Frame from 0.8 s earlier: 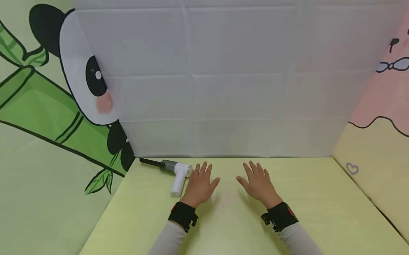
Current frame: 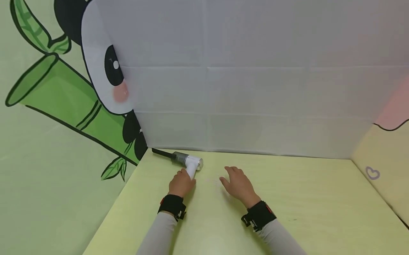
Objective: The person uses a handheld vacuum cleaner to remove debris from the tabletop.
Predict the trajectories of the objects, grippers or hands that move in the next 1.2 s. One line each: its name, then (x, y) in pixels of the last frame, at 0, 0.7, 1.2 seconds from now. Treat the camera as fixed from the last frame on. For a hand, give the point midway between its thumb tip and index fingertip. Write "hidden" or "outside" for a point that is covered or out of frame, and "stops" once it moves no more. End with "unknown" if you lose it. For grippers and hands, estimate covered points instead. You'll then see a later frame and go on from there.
white and gray handheld vacuum cleaner: (187, 161) (204, 150) (238, 150)
left hand: (184, 177) (199, 172) (234, 172)
right hand: (217, 173) (210, 167) (230, 160)

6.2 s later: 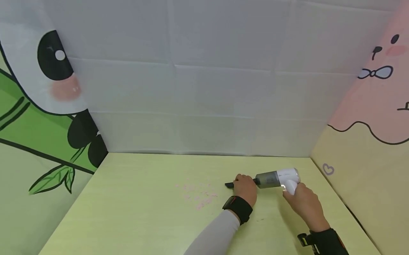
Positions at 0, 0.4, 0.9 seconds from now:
white and gray handheld vacuum cleaner: (277, 178) (280, 186) (277, 187)
left hand: (241, 185) (243, 195) (238, 195)
right hand: (284, 193) (288, 200) (285, 203)

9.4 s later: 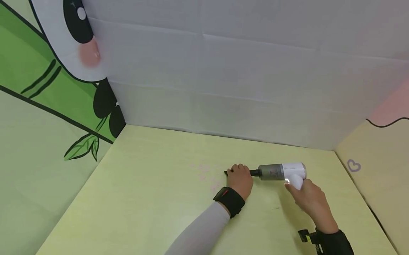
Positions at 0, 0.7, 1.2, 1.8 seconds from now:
white and gray handheld vacuum cleaner: (282, 172) (279, 178) (277, 168) (274, 168)
left hand: (239, 173) (235, 181) (236, 175) (235, 174)

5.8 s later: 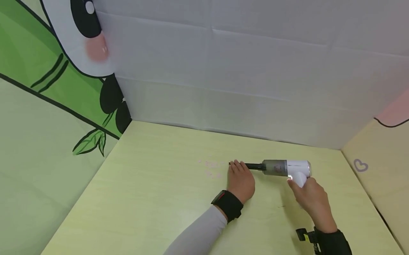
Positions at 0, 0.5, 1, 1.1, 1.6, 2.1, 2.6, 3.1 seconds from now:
white and gray handheld vacuum cleaner: (286, 168) (280, 161) (280, 163) (280, 165) (282, 163) (289, 159) (283, 154) (276, 154)
left hand: (240, 168) (235, 161) (234, 167) (235, 169) (239, 170) (242, 164) (243, 159) (237, 159)
right hand: (289, 184) (282, 178) (283, 179) (284, 181) (287, 176) (292, 174) (286, 168) (279, 168)

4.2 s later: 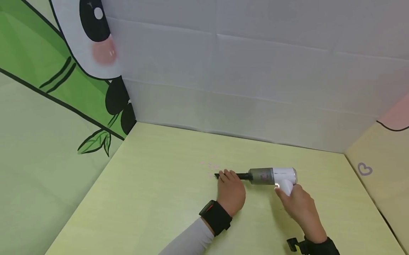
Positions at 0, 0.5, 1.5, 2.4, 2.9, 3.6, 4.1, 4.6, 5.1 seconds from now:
white and gray handheld vacuum cleaner: (273, 176) (276, 178) (282, 175) (282, 177) (281, 170) (272, 164) (270, 164) (270, 152) (274, 142)
left hand: (229, 179) (230, 181) (236, 174) (235, 177) (233, 168) (229, 164) (228, 165) (230, 158) (235, 148)
right hand: (276, 193) (279, 196) (285, 192) (284, 193) (282, 186) (276, 180) (274, 179) (275, 166) (280, 154)

